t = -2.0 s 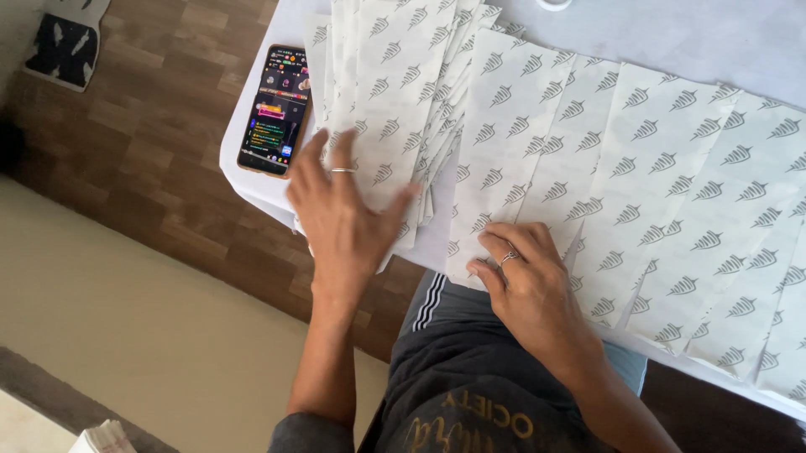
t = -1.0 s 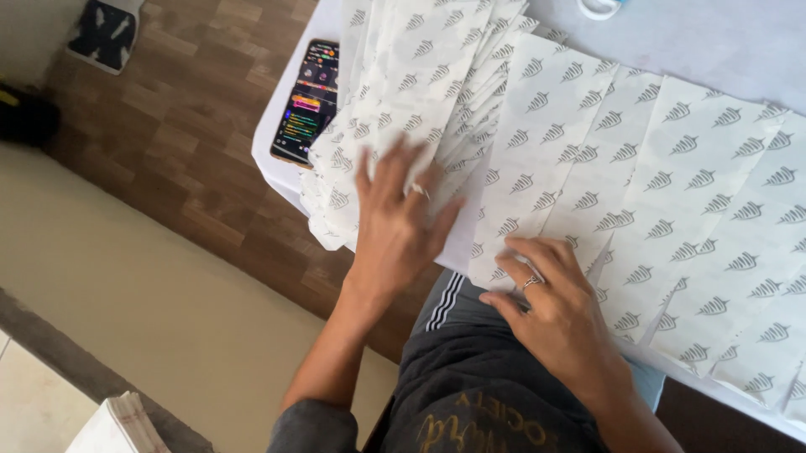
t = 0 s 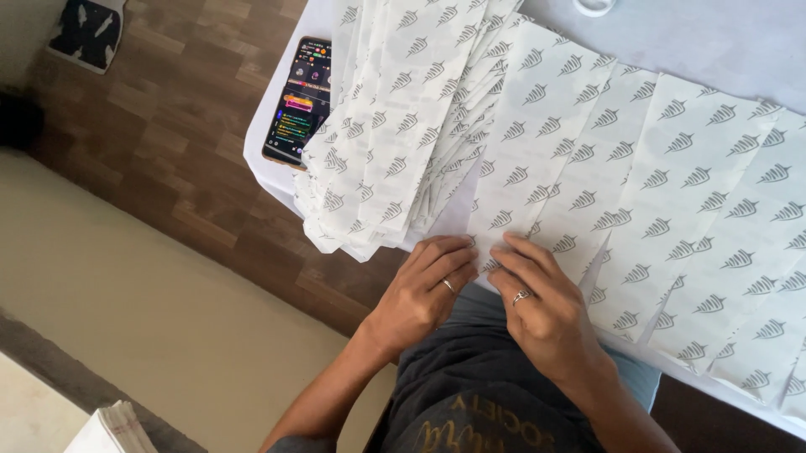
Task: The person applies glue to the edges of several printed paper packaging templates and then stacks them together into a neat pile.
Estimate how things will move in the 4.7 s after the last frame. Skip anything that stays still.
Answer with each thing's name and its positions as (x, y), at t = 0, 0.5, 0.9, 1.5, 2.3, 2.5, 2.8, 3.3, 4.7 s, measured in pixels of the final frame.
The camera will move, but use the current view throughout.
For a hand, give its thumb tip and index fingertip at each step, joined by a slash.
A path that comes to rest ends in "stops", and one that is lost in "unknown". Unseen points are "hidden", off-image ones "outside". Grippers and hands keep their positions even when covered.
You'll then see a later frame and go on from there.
left hand: (474, 272)/(475, 263) (472, 275)/(474, 268) (478, 261)/(476, 264) (415, 170)/(371, 135) (447, 184)/(370, 122) (550, 211)/(534, 168) (738, 301)/(745, 283) outside outside
right hand: (502, 273)/(493, 272) (494, 273)/(492, 277) (493, 264)/(496, 273) (500, 269)/(498, 268) (501, 270)/(498, 271) (556, 286)/(550, 276) outside outside outside

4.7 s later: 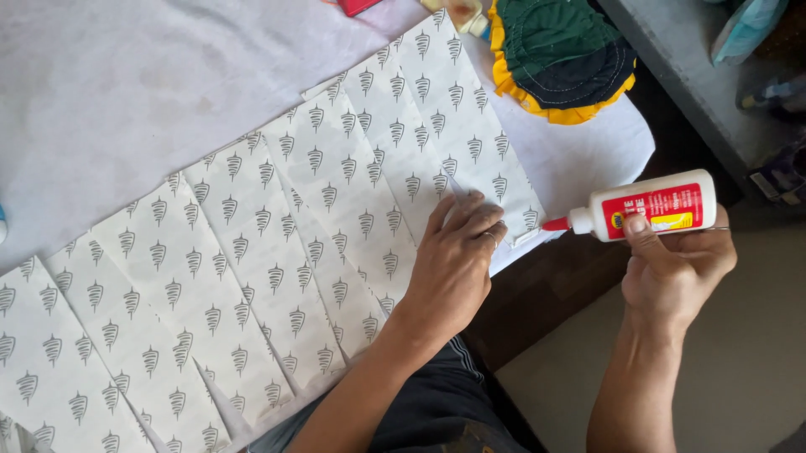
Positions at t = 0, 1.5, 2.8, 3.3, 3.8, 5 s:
white glue bottle with red nozzle: (642, 209) (535, 259) (520, 262) (553, 256) (460, 299) (464, 295)
left hand: (479, 242)/(502, 231) (461, 306)/(451, 270) (429, 275)/(447, 267) (397, 295)/(409, 294) (423, 344)/(409, 307) (348, 340)/(352, 343)
right hand: (625, 217)/(650, 225) (523, 273)/(570, 250) (521, 272)/(562, 254) (555, 267)/(581, 244) (468, 313)/(503, 273) (481, 303)/(514, 267)

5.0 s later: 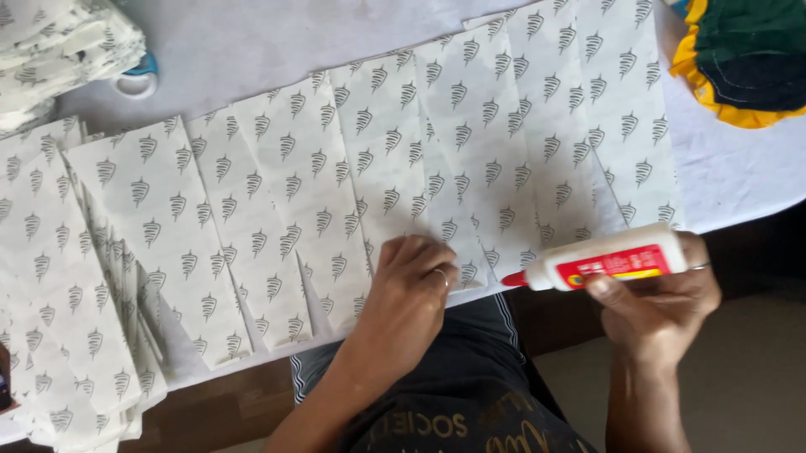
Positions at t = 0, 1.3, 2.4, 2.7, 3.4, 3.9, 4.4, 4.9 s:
white glue bottle with red nozzle: (604, 260) (572, 262) (526, 276) (471, 281) (449, 285) (437, 286) (403, 297) (421, 286)
left hand: (449, 276)/(455, 279) (434, 281)/(456, 272) (401, 299)/(400, 291) (384, 292)/(400, 285) (346, 325)/(340, 309) (349, 330)/(337, 302) (326, 313)/(338, 305) (257, 334)/(268, 330)
right hand: (597, 278)/(645, 253) (560, 281)/(606, 253) (509, 296)/(557, 260) (460, 300)/(499, 260) (439, 306)/(474, 264) (427, 305)/(458, 260) (398, 317)/(427, 270) (411, 307)/(447, 262)

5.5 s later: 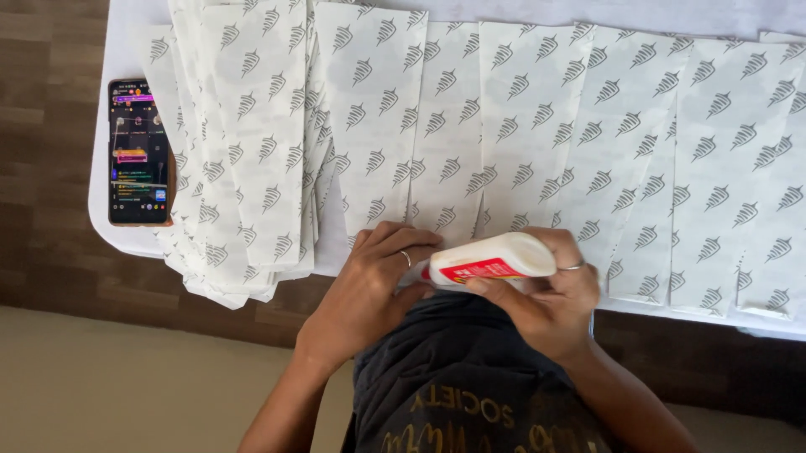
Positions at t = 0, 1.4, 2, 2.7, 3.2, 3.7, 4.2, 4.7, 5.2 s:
white glue bottle with red nozzle: (489, 260) (447, 249) (463, 241) (489, 244) outside outside outside stops
left hand: (434, 287)/(441, 253) (365, 272)/(363, 239) (362, 263)/(362, 239) (334, 265)/(362, 239) (402, 234)/(413, 227) (672, 283)/(628, 286) outside outside outside
right hand: (477, 281)/(517, 239) (436, 269)/(470, 228) (449, 262)/(485, 224) (475, 262)/(516, 224) outside outside outside outside outside

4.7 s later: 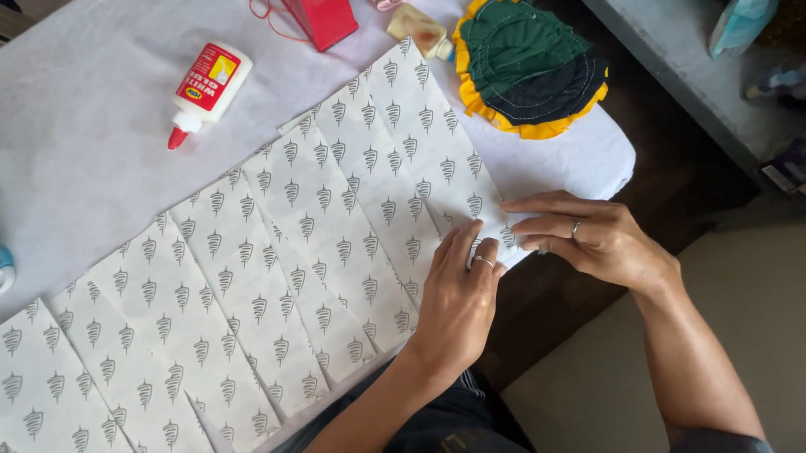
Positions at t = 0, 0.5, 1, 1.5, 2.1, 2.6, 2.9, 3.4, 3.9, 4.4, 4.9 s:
left hand: (498, 263)/(492, 245) (483, 261)/(488, 260) (492, 264)/(495, 270) (489, 262)/(485, 272) (493, 261)/(482, 258) (474, 272)/(490, 271) (439, 312)/(435, 303) (425, 311)/(430, 305) (439, 307)/(432, 299) (436, 314)/(442, 312) (440, 312)/(440, 315)
right hand: (528, 246)/(518, 233) (531, 250)/(525, 232) (536, 249)/(526, 247) (509, 252)/(519, 229) (517, 232)/(524, 213) (533, 214)/(526, 209) (472, 302)/(454, 279) (467, 300)/(455, 281) (462, 294)/(459, 289) (482, 298)/(465, 279) (476, 305)/(470, 290)

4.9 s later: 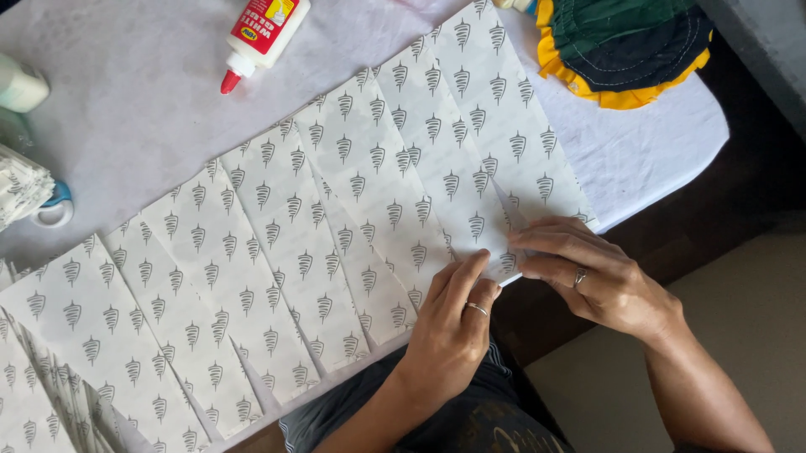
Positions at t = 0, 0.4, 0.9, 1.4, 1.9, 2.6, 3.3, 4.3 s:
green and black cloth pad with yellow trim: (623, 40) (623, 40) (623, 40) (623, 40) (623, 40) (601, 18) (635, 47) (614, 81)
left hand: (488, 283)/(489, 286) (487, 279)/(490, 286) (484, 274)/(478, 270) (500, 268)/(483, 267) (473, 285)/(487, 262) (563, 43)/(557, 39) (607, 49)/(599, 48) (435, 316)/(430, 311)
right hand: (528, 280)/(523, 264) (522, 270)/(519, 263) (499, 264)/(508, 243) (521, 249)/(515, 242) (528, 248)/(517, 235) (614, 24)/(614, 24) (623, 91)/(632, 76) (470, 311)/(460, 292)

